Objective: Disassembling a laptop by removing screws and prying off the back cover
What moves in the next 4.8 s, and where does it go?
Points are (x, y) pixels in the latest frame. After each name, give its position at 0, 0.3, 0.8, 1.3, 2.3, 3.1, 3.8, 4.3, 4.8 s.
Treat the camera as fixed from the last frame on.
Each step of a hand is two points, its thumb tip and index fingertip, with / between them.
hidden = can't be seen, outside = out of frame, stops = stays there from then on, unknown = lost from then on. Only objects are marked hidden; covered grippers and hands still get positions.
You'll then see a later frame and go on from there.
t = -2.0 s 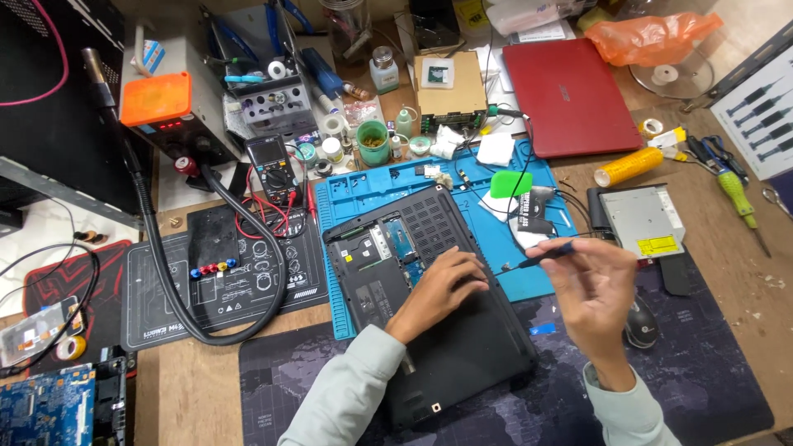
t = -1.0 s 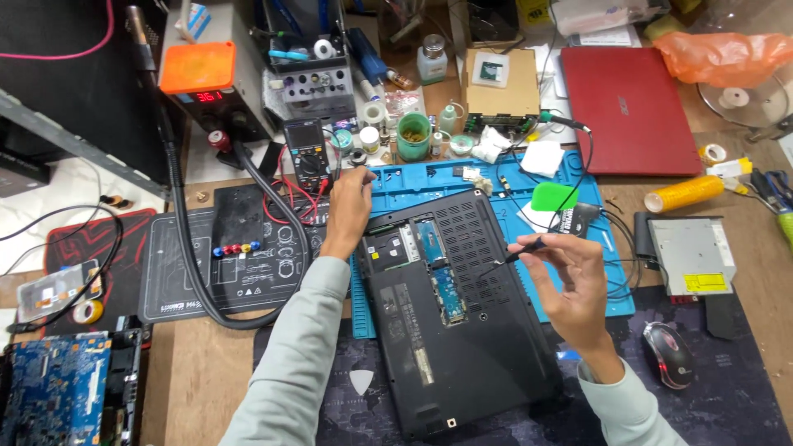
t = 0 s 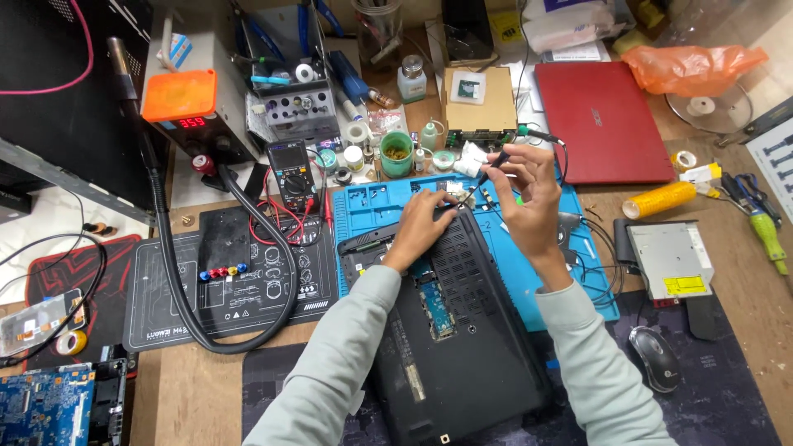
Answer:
black precision screwdriver with blue cap: (488, 171) (493, 173) (504, 165) (505, 167) (494, 168) (475, 170) (483, 170) stops
right hand: (493, 170)/(509, 145) (496, 171)/(513, 148) (511, 160)/(532, 137) (513, 162)/(534, 137) (499, 165)/(517, 141) (472, 164)/(477, 153) (484, 157)/(491, 145) (481, 156)/(490, 146) (471, 164)/(490, 151)

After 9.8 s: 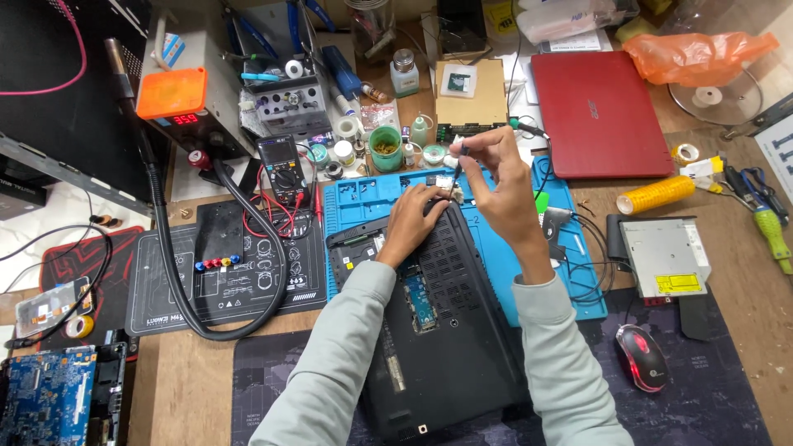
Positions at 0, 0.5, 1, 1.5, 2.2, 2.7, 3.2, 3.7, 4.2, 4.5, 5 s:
black precision screwdriver with blue cap: (458, 166) (457, 167) (457, 163) (461, 160) (472, 150) (443, 181) (435, 184) (428, 193) (284, 130) (215, 109) (209, 101)
left hand: (449, 203)/(451, 198) (448, 203)/(452, 198) (448, 204)/(451, 198) (449, 204)/(450, 198) (440, 201)/(437, 200) (358, 198)/(355, 196) (350, 197)/(349, 191) (328, 186)/(327, 181) (270, 177)/(275, 174) (256, 177)/(262, 177) (252, 176)/(258, 178)
right hand: (460, 158)/(467, 145) (451, 161)/(467, 152) (450, 167)/(466, 148) (450, 162)/(468, 140) (472, 150)/(489, 124) (440, 178)/(444, 150) (435, 181)/(438, 152) (432, 186)/(433, 167) (289, 133)/(284, 112) (223, 113)/(219, 98) (218, 105)/(212, 95)

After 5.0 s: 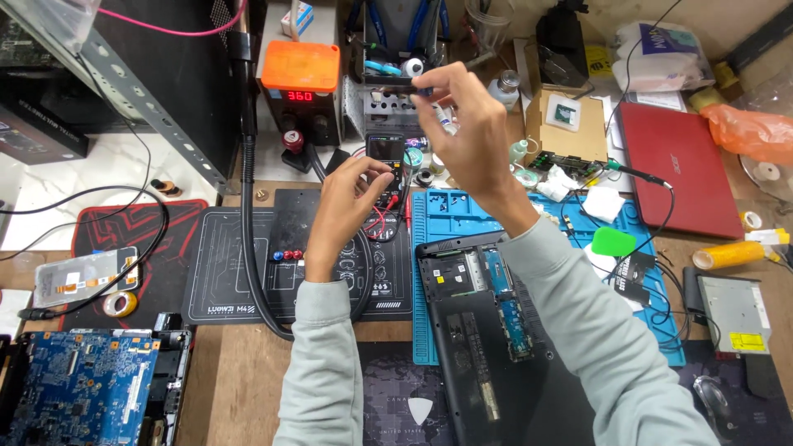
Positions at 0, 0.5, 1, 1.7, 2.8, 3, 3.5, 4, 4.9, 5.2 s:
black precision screwdriver with blue cap: (409, 90) (429, 85) (408, 94) (422, 98) (399, 103) (351, 105) (373, 114) (347, 109) (327, 107) (327, 107)
left hand: (391, 174)/(392, 177) (381, 171)/(385, 174) (386, 174)/(389, 177) (398, 128)/(395, 100) (423, 147)/(425, 142) (384, 146)/(381, 139) (413, 154)/(412, 149) (382, 147)/(380, 137) (365, 143)/(361, 145) (365, 144)/(361, 146)
right hand: (414, 96)/(419, 86) (427, 87)/(429, 78) (405, 99)/(409, 89) (418, 105)/(417, 90) (448, 164)/(441, 156) (471, 165)/(463, 153) (458, 168)/(444, 154) (453, 114)/(450, 113) (424, 116)/(427, 100) (409, 113)/(417, 101)

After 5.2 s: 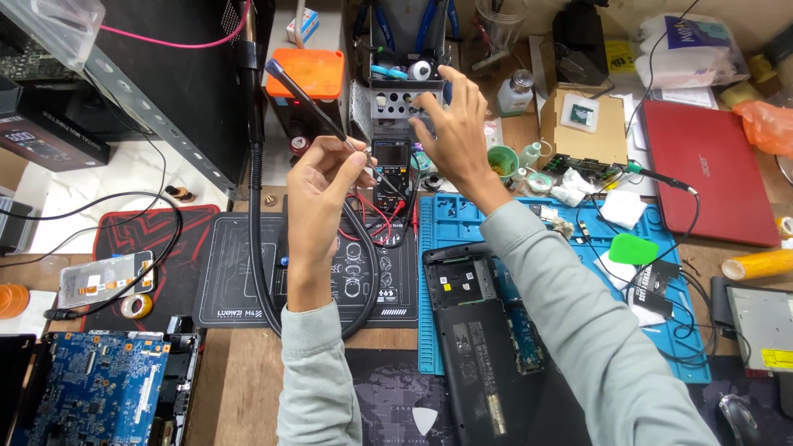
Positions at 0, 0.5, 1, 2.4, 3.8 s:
black precision screwdriver with blue cap: (322, 118) (318, 120) (318, 119) (339, 120) (389, 113)
right hand: (413, 118)/(421, 106) (416, 107)/(422, 106) (420, 95)/(417, 97) (429, 124)/(429, 100) (388, 120)/(396, 107)

